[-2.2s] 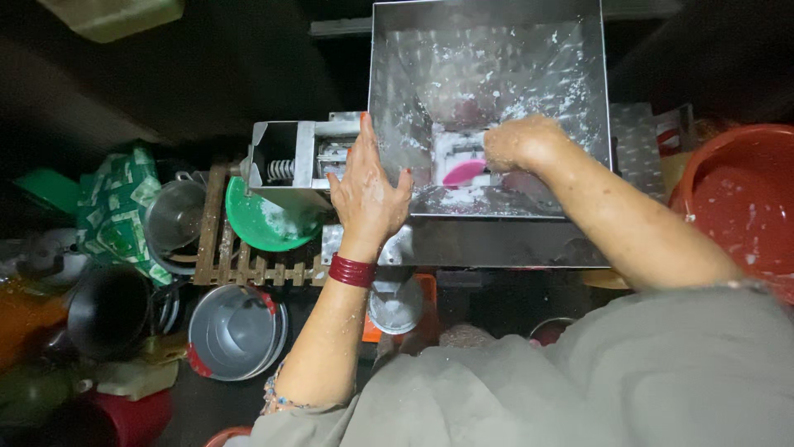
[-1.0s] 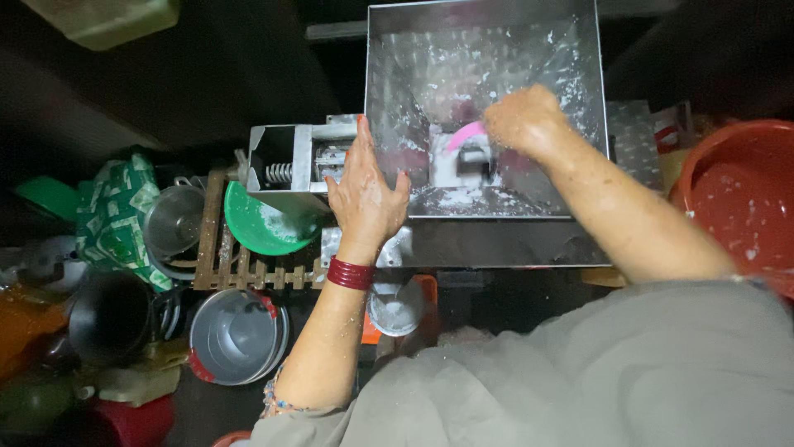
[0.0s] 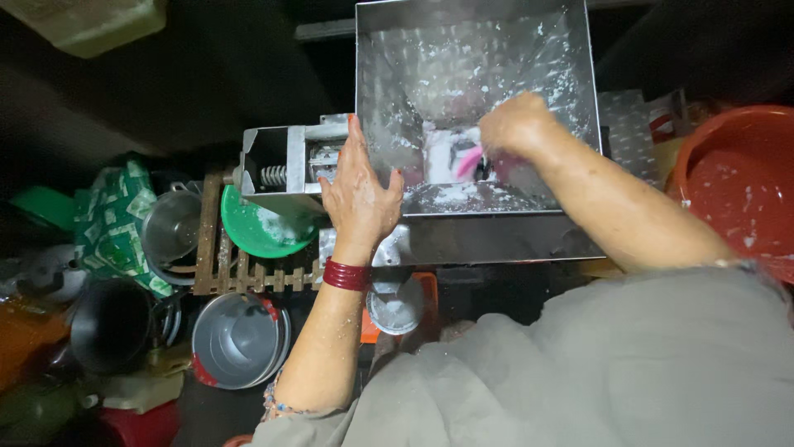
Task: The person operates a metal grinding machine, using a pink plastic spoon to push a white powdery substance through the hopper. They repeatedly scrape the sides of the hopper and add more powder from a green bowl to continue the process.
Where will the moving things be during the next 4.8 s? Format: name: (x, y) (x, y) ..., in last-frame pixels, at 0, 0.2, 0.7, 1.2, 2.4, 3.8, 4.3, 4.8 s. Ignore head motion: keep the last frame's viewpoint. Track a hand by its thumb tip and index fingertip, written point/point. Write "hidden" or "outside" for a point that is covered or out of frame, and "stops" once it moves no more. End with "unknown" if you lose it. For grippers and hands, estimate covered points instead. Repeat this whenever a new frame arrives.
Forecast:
pink plastic spoon: (469, 161) (462, 122) (442, 135) (460, 158) (464, 138) (463, 123) (453, 121) (457, 100)
right hand: (501, 144)/(505, 143) (491, 134)/(495, 135) (479, 140)/(478, 140) (492, 139)/(495, 140) (501, 139)/(504, 141) (507, 143)/(504, 142) (488, 137)/(482, 121) (493, 128)/(482, 108)

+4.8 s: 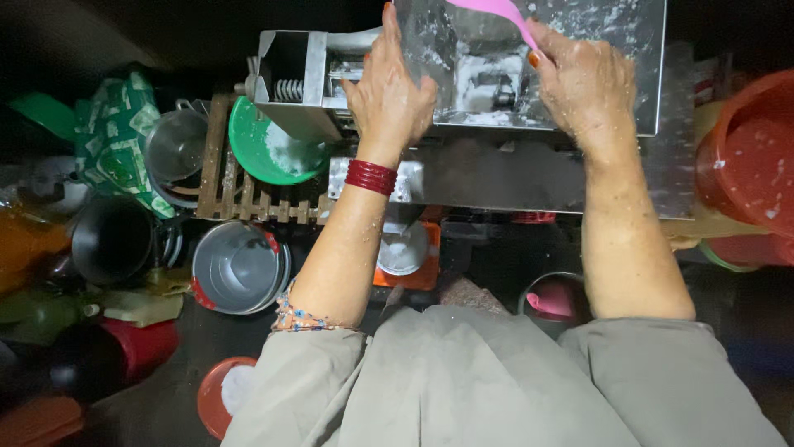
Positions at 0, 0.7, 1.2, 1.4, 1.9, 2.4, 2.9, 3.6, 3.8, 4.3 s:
pink plastic spoon: (502, 10) (507, 16) (487, 13) (478, 23) (468, 39) (465, 38) (472, 28) (491, 60) (488, 92) (535, 56)
left hand: (427, 81)/(384, 5) (428, 79)/(387, 7) (427, 86)/(384, 3) (427, 89)/(383, 7) (427, 94)/(382, 12) (426, 99)/(383, 15) (426, 96)/(383, 12) stops
right hand: (537, 48)/(528, 24) (527, 52)/(524, 31) (521, 58)/(516, 34) (517, 63)/(513, 40) (510, 79)/(502, 53) (508, 83)/(500, 55) (508, 76)/(498, 50) (540, 76)/(536, 81) (525, 78)/(535, 92) (571, 51)/(580, 57)

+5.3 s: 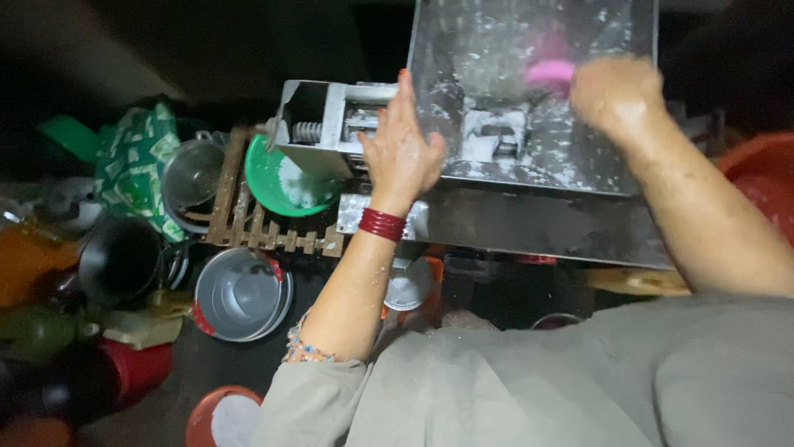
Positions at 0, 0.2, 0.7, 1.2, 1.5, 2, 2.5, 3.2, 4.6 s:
pink plastic spoon: (551, 72) (521, 92) (493, 75) (536, 72) outside outside (586, 257) (342, 211) (335, 276)
large red plastic basin: (764, 180) (764, 180) (764, 180) (764, 180) (764, 180) (793, 225) (658, 79) (168, 301) (297, 173)
green plastic basin: (288, 179) (288, 179) (288, 179) (288, 179) (288, 179) (288, 179) (288, 179) (299, 165) (276, 313)
left hand: (435, 141)/(399, 69) (438, 139)/(403, 70) (439, 137)/(402, 71) (429, 130)/(402, 71) (414, 134)/(389, 74) (401, 108)/(367, 72) (417, 204)/(397, 167) (188, 354)/(180, 349) (301, 206)/(281, 204)
right hand: (578, 91)/(586, 100) (568, 119)/(559, 110) (524, 129)/(524, 95) (542, 120)/(561, 76) (768, 235)/(792, 225) outside (773, 176)/(791, 156) (313, 218)/(315, 217) (330, 320)/(336, 329)

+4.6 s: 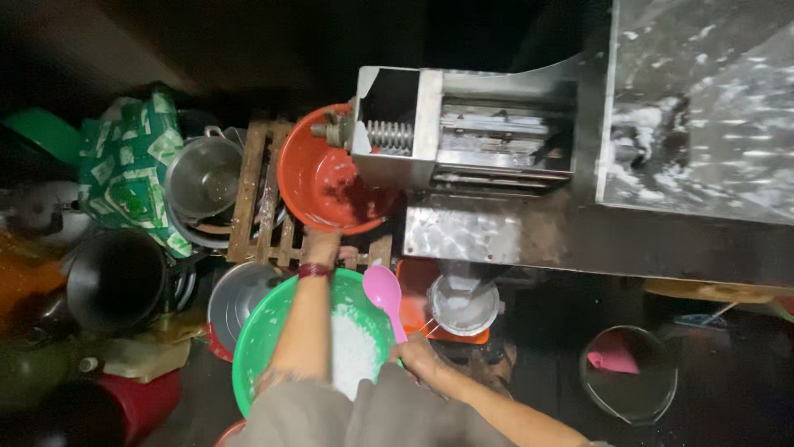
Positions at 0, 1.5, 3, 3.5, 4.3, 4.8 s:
pink plastic spoon: (387, 298) outside outside outside (654, 266) outside
large red plastic basin: (333, 176) (359, 197) stops
green plastic basin: (325, 348) outside outside outside outside outside
left hand: (345, 217)/(317, 214) (716, 136)/outside outside (532, 128)/(458, 69) (514, 126)/(528, 50) (549, 122)/(527, 68)
right hand: (387, 352)/(394, 362) outside outside outside (641, 300)/(639, 304) outside

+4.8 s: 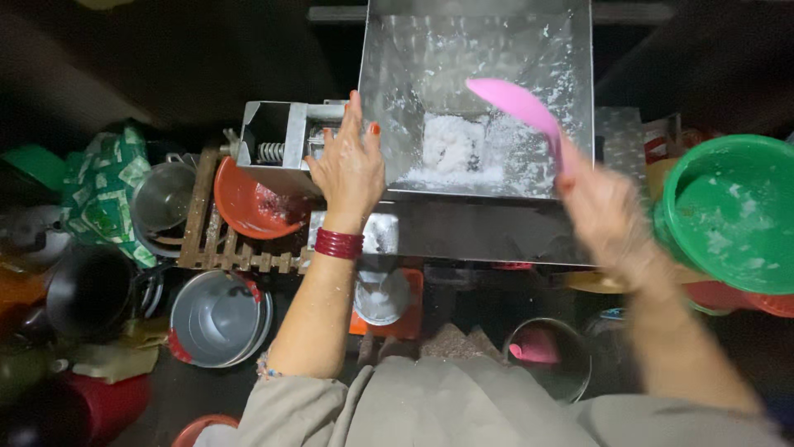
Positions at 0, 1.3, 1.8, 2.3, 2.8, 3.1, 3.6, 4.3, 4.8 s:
pink plastic spoon: (527, 112) (459, 149) (500, 168) (485, 134) (457, 114) (466, 126) (516, 77) (510, 110) (477, 120)
left hand: (374, 137)/(352, 99) (368, 160)/(358, 97) (367, 151)/(358, 92) (375, 153)/(361, 97) (366, 159)/(357, 97) stops
right hand: (556, 194)/(559, 152) (511, 153)/(510, 156) (559, 166)/(566, 163) (540, 127)/(516, 119) (495, 101)/(502, 103) (502, 91)/(479, 93) (546, 55)/(552, 58) (551, 92)/(560, 100) (516, 120)/(518, 120)

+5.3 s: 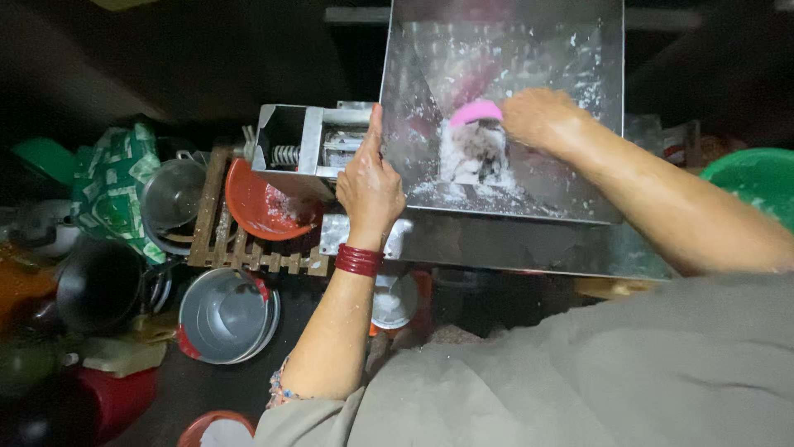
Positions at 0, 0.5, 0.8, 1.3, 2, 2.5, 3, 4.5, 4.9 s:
pink plastic spoon: (478, 113) (487, 126) (481, 147) (469, 152) (473, 130) (512, 148) (460, 109) (520, 116) (515, 118)
right hand: (506, 124)/(513, 139) (522, 95)/(527, 98) (507, 124)/(506, 121) (493, 107)/(473, 115) (506, 136)/(507, 134) (531, 141)/(542, 134) (474, 129)/(482, 130) (550, 152)/(555, 123) (547, 155)/(553, 125)

